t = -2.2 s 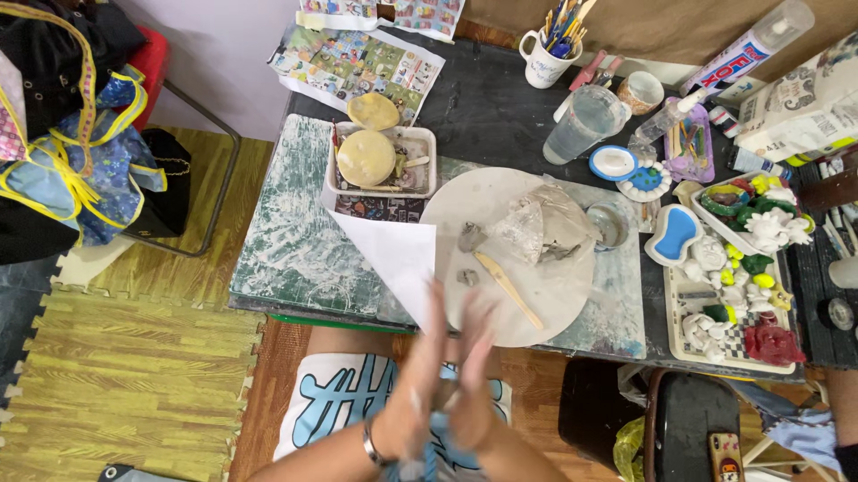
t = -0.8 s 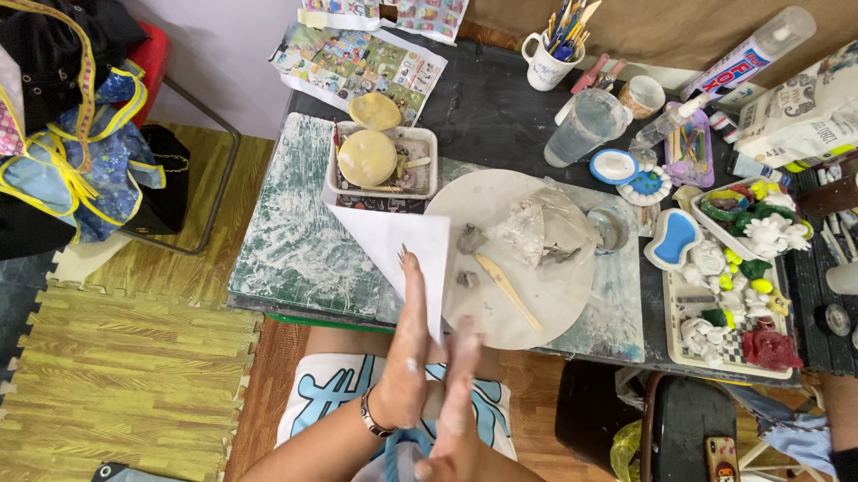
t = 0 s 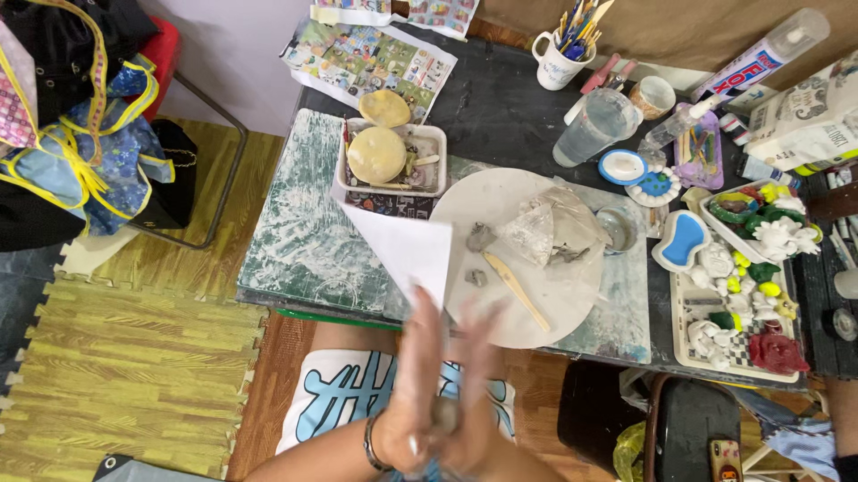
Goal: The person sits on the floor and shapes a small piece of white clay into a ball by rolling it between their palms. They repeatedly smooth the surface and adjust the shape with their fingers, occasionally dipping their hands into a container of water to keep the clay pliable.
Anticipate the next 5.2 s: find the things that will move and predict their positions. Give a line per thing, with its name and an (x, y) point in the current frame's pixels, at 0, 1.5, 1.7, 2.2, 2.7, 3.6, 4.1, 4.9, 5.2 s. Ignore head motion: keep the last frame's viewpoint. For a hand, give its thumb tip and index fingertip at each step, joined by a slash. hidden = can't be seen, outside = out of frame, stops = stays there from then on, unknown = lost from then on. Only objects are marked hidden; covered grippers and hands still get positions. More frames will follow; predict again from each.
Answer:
small grey-white clay ball: (444, 415) hidden (495, 370) (481, 330) (491, 331) (472, 328) (450, 334) (503, 391) (474, 393)
left hand: (417, 440)/(430, 311) (470, 382)/(491, 317) (492, 364)/(516, 331) (445, 302)/(488, 308) (474, 319)/(492, 323) (491, 343)/(479, 326) (453, 306)/(453, 327) (496, 395)/(513, 322) (407, 336)/(406, 264)
right hand: (459, 433)/(505, 331) (538, 421)/(599, 339) (585, 333)/(611, 267) (463, 351)/(475, 294) (472, 351)/(488, 304) (469, 329)/(472, 306) (444, 352)/(455, 304) (508, 386)/(526, 319) (421, 463)/(426, 386)

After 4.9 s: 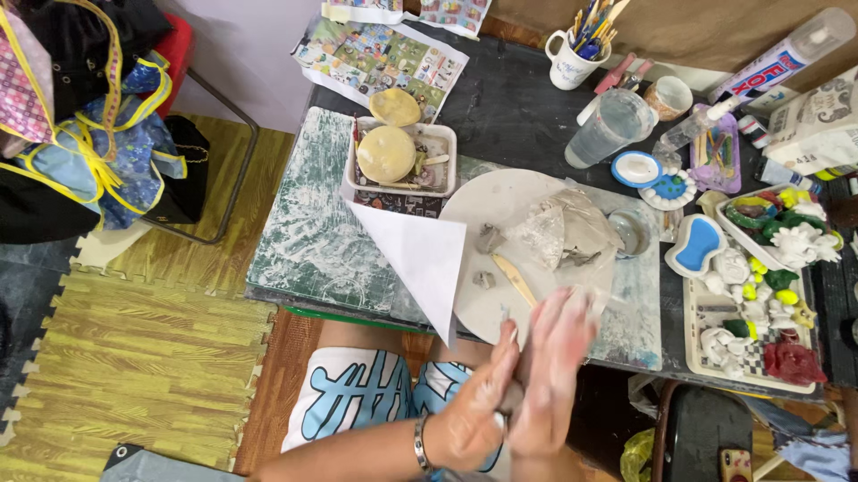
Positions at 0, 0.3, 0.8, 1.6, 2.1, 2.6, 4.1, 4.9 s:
small grey-white clay ball: (511, 398) (480, 398) (439, 399) (486, 399) (486, 406) hidden hidden hidden
left hand: (503, 402)/(523, 328) (414, 339)/(415, 266) (402, 392)/(401, 283) (437, 429)/(475, 322) (439, 439)/(476, 340) (487, 468)/(487, 341) (463, 392)/(470, 293) (472, 381)/(480, 304)
right hand: (515, 393)/(536, 325) (425, 466)/(433, 390) (410, 450)/(401, 380) (488, 416)/(530, 324) (497, 417)/(569, 336) (533, 409)/(580, 320) (464, 471)/(500, 379) (484, 402)/(529, 350)

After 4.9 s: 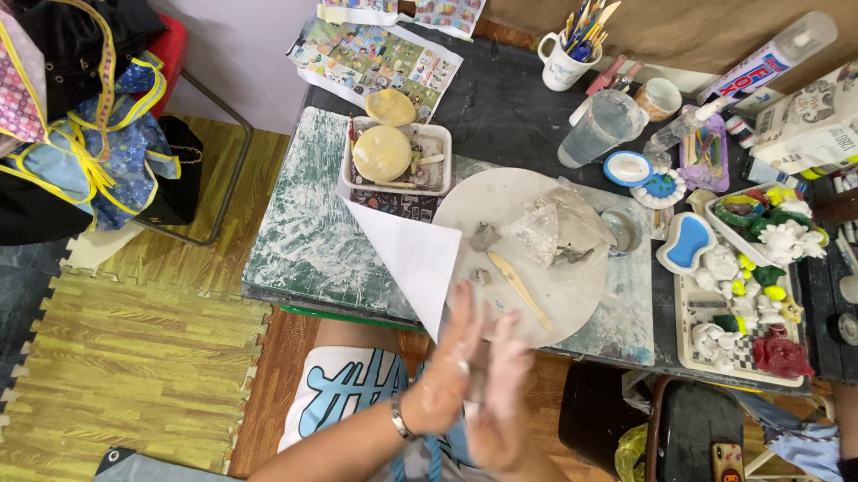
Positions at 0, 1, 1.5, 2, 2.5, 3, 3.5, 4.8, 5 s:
small grey-white clay ball: hidden hidden (437, 385) (431, 385) (425, 384) (435, 385) (445, 387) (480, 405) (486, 408)
left hand: (472, 372)/(480, 299) (453, 388)/(459, 300) (398, 361)/(422, 272) (412, 360)/(419, 268) (395, 341)/(414, 260) (449, 380)/(455, 295) (440, 359)/(451, 276) (435, 434)/(445, 317) (463, 444)/(449, 315)
right hand: (483, 394)/(528, 343) (414, 450)/(426, 385) (426, 459)/(422, 376) (430, 467)/(451, 376) (400, 452)/(401, 383) (444, 452)/(457, 372) (446, 458)/(473, 384) (467, 449)/(499, 349) (498, 443)/(547, 350)

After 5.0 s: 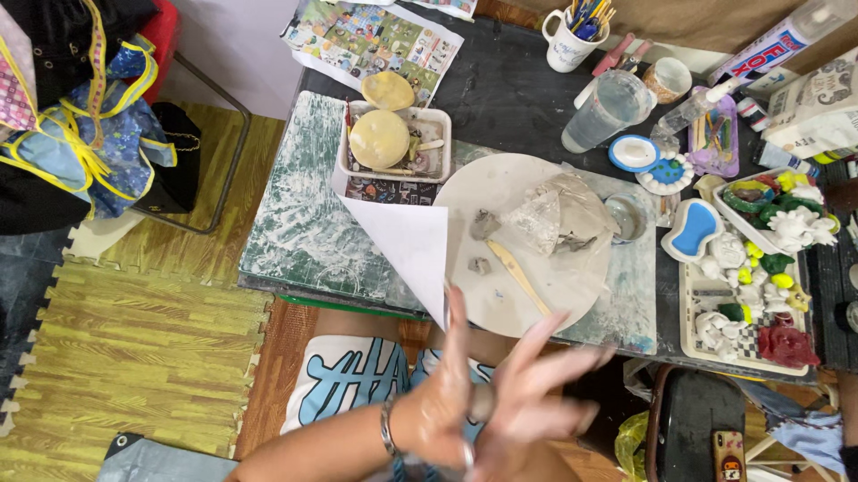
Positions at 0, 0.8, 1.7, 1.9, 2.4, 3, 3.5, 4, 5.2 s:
small grey-white clay ball: (481, 402) (461, 358) (503, 331) (498, 336) (504, 343) (494, 333) (500, 349) (515, 343) hidden
left hand: (458, 439)/(442, 307) (447, 294)/(459, 239) (469, 307)/(505, 304) (478, 323)/(497, 328) (486, 332)/(500, 346) (497, 341)/(489, 324) (515, 377)/(488, 332) (502, 379)/(494, 333) (430, 303)/(476, 282)
right hand: (494, 436)/(543, 342) (462, 390)/(518, 312) (486, 355)/(501, 310) (489, 357)/(499, 309) (479, 356)/(501, 319) (509, 332)/(494, 320) (524, 350)/(498, 332) (533, 336)/(503, 297) (431, 392)/(464, 326)

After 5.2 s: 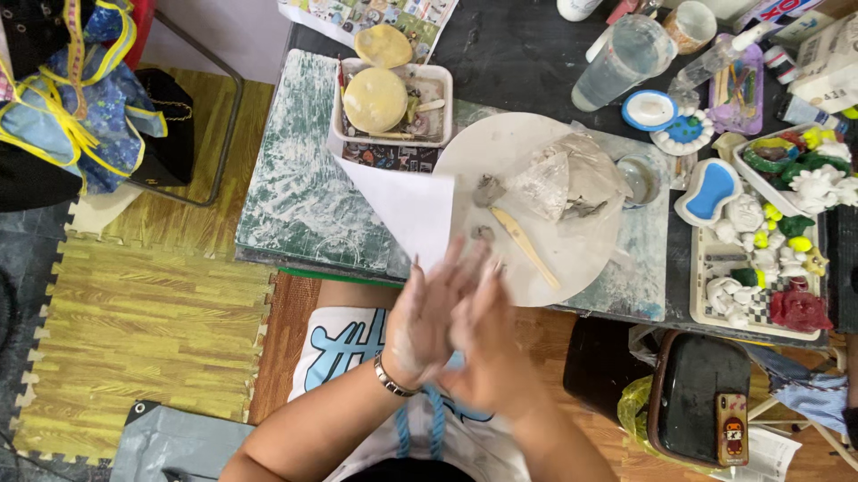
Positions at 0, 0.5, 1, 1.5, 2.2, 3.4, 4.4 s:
small grey-white clay ball: hidden (464, 345) (454, 364) (447, 358) (452, 354) hidden (443, 350)
left hand: (427, 280)/(475, 257) (405, 273)/(468, 244) (420, 351)/(440, 258) (411, 339)/(426, 253) (431, 302)/(469, 248) (474, 419)/(478, 312) (378, 286)/(447, 222)
right hand: (428, 372)/(461, 306) (455, 391)/(499, 305) (452, 403)/(512, 299) (453, 381)/(507, 284) (479, 373)/(518, 279) (503, 428)/(541, 355) (426, 377)/(434, 303)

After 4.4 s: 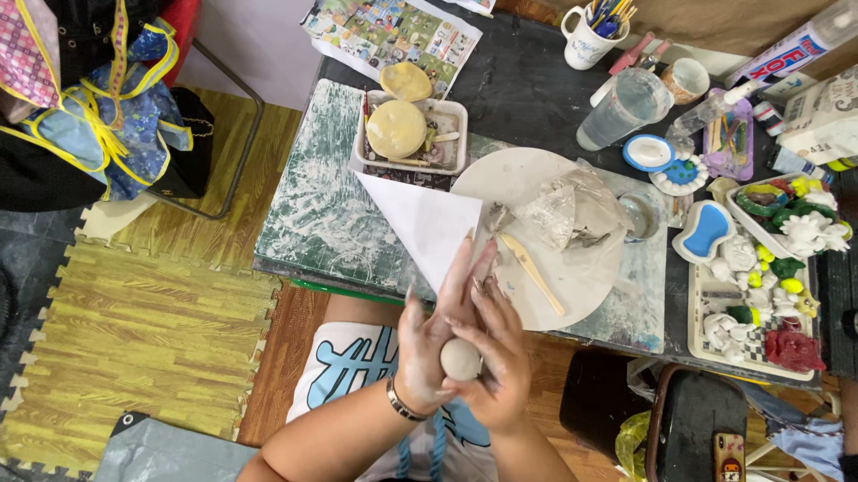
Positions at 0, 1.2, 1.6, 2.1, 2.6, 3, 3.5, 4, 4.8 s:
small grey-white clay ball: (460, 359) (498, 337) (496, 325) (481, 332) (483, 334) (484, 340) (483, 334) (483, 331) (472, 325)
left hand: (405, 292)/(467, 238) (496, 330)/(496, 332) (496, 327)/(499, 323) (500, 349)/(481, 345) (499, 356)/(494, 342) (502, 360)/(487, 357) (494, 348)/(495, 341) (485, 327)/(482, 336) (486, 339)/(481, 335)
right hand: (443, 384)/(452, 315) (476, 330)/(483, 302) (482, 329)/(492, 303) (464, 338)/(482, 303) (473, 330)/(479, 309) (469, 335)/(480, 304) (469, 339)/(476, 309) (470, 345)/(470, 306) (458, 328)/(470, 302)

